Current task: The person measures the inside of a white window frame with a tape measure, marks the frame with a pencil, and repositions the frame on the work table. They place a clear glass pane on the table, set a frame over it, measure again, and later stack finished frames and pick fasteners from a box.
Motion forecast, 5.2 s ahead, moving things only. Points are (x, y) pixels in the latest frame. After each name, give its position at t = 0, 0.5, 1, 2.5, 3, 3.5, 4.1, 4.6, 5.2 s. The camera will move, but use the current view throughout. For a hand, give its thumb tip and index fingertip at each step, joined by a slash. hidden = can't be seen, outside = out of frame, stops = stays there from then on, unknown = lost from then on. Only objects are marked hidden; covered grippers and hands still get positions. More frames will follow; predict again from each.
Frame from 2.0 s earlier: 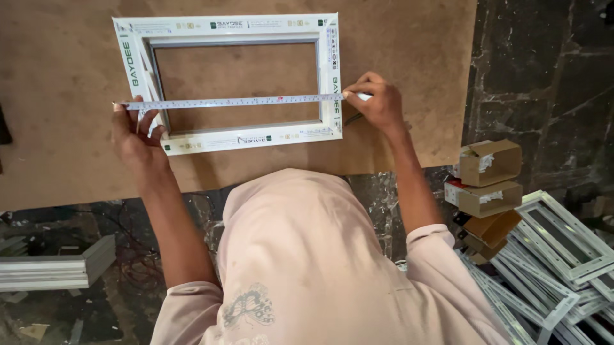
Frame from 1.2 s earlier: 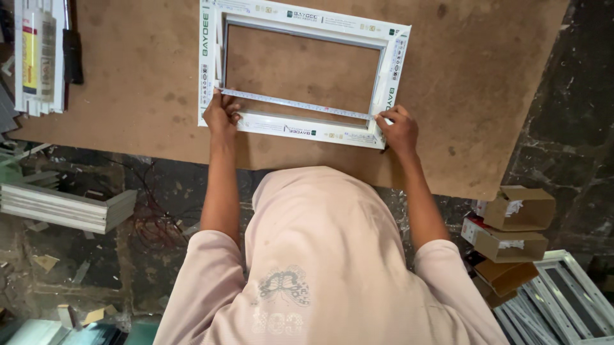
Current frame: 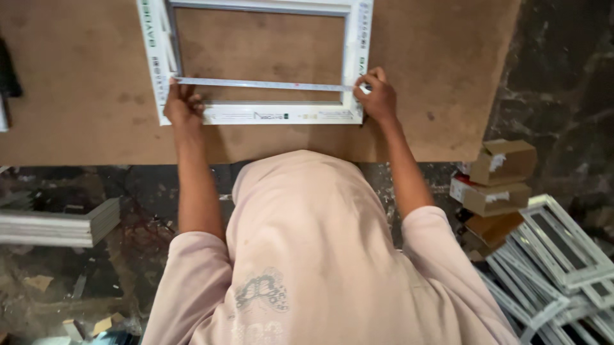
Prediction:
blue tape measure: (366, 89) (364, 91) (360, 95) (361, 93) (360, 95) (344, 93) (340, 89) (348, 90) (307, 137)
left hand: (165, 64)/(183, 65) (159, 70)/(182, 72) (154, 72)/(178, 74) (155, 70)/(177, 72) (154, 71)/(178, 72) (129, 68)/(151, 70) (122, 68)/(143, 70) (131, 67)/(150, 72) (267, 141)/(267, 144)
right hand: (350, 83)/(354, 79) (347, 85)/(351, 82) (343, 89)/(348, 87) (343, 87)/(349, 85) (343, 88)/(349, 86) (329, 87)/(334, 83) (326, 84)/(331, 80) (331, 83)/(336, 80) (290, 134)/(296, 120)

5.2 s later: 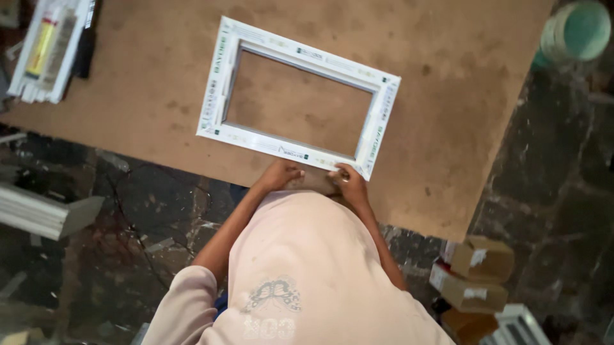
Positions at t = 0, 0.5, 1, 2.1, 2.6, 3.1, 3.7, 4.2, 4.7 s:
blue tape measure: (341, 176) hidden hidden (289, 197) (389, 174) (407, 116) (399, 105) (396, 99) (375, 147)
wide white window frame: (299, 101) (305, 106) (292, 112) (293, 94) stops
left hand: (307, 172)/(305, 175) (233, 180)/(233, 178) (126, 213)/(129, 213) (281, 205)/(276, 207) (293, 168)/(294, 166) (335, 155)/(335, 153) (335, 153)/(336, 151) (333, 153)/(331, 152) (319, 160)/(307, 152)
right hand: (329, 170)/(334, 161) (349, 154)/(360, 167) (300, 170)/(312, 181) (279, 197)/(286, 188) (379, 174)/(379, 172) (400, 117)/(403, 112) (390, 109)/(386, 104) (387, 106)/(384, 102) (362, 124)/(377, 124)

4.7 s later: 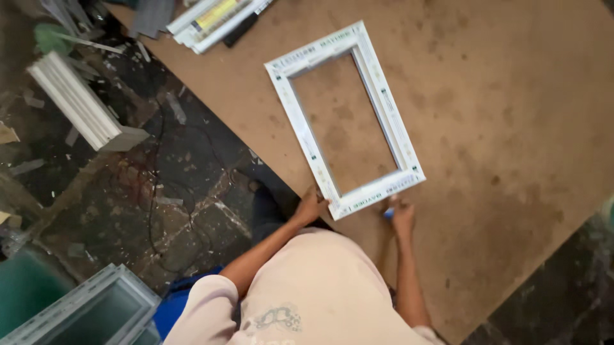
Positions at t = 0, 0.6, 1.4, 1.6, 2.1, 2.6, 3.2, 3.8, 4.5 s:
blue tape measure: (390, 212) (287, 206) (174, 131) (166, 116) (74, 104) outside outside outside outside
wide white window frame: (345, 122) (321, 109) (274, 71) (274, 61) hidden hidden hidden hidden hidden
left hand: (333, 196)/(325, 183) (273, 164)/(268, 148) (124, 218)/(131, 221) (99, 265)/(111, 265) (104, 212)/(119, 212) (54, 219)/(73, 218) outside outside outside
right hand: (390, 185)/(403, 192) (283, 175)/(278, 188) (181, 104)/(151, 118) (173, 91)/(143, 104) (47, 86)/(56, 103) outside outside outside outside

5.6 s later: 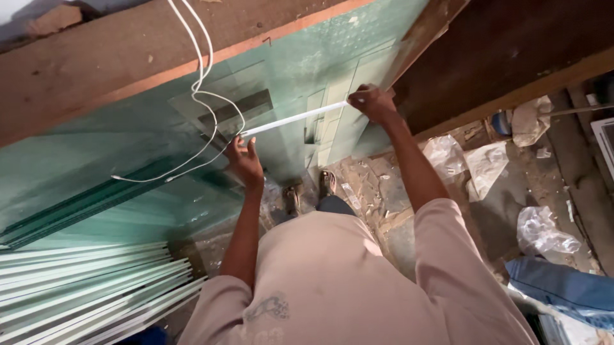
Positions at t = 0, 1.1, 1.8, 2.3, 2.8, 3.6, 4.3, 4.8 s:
blue tape measure: (357, 101) (356, 87) (380, 167) (374, 185) (369, 232) (362, 301) outside hidden
long glass pane: (276, 153) (276, 153) (277, 143) (278, 151) (290, 162) (310, 212) outside outside
left hand: (253, 140)/(240, 138) (247, 134)/(243, 134) (261, 141)/(240, 137) (264, 143)/(242, 137) (272, 169)/(263, 163) (318, 231)/(310, 234) outside outside
right hand: (348, 99)/(348, 99) (346, 86)/(346, 85) (376, 149)/(373, 151) (369, 161)/(361, 168) (362, 199)/(362, 203) (362, 283)/(359, 284) outside outside

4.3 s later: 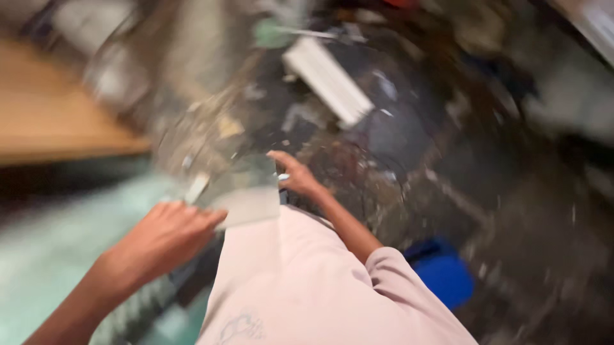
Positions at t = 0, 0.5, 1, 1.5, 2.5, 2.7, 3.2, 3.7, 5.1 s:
blue tape measure: (283, 178) hidden hidden hidden hidden hidden hidden hidden outside
long glass pane: (246, 195) (404, 162) outside outside outside outside outside outside outside
left hand: (204, 233)/(213, 223) (385, 113)/(421, 121) (607, 107)/outside outside outside outside outside outside outside
right hand: (274, 184)/(268, 155) (434, 200)/(435, 190) outside outside outside outside outside outside outside

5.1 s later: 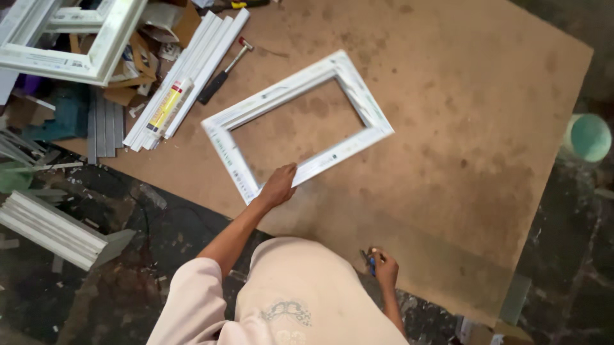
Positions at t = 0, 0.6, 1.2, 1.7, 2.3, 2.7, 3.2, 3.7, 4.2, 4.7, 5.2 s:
blue tape measure: (372, 263) (351, 252) (331, 248) (305, 226) (279, 228) (245, 231) (217, 195) (231, 112) (231, 11) stops
wide white window frame: (299, 127) (355, 75) (352, 81) stops
narrow white window frame: (65, 24) (65, 24) (65, 24) outside (184, 49) (242, 79) (256, 82) stops
left hand: (298, 185)/(299, 164) (320, 125)/(326, 112) (129, 121)/(136, 117) (59, 54)/(65, 48) (129, 111)/(143, 95) (192, 107)/(204, 101) (216, 183)/(218, 184) (51, 40)/(59, 44) outside/(52, 4) (44, 7)/(55, 5) (44, 9)/(56, 8)
right hand: (371, 241)/(372, 240) (352, 230)/(357, 223) (324, 226)/(320, 229) (305, 207)/(311, 212) (280, 208)/(285, 211) (254, 205)/(260, 205) (213, 177)/(223, 168) (235, 114)/(238, 115) (217, 10)/(235, 14) (214, 12)/(231, 17) (213, 15)/(231, 19)

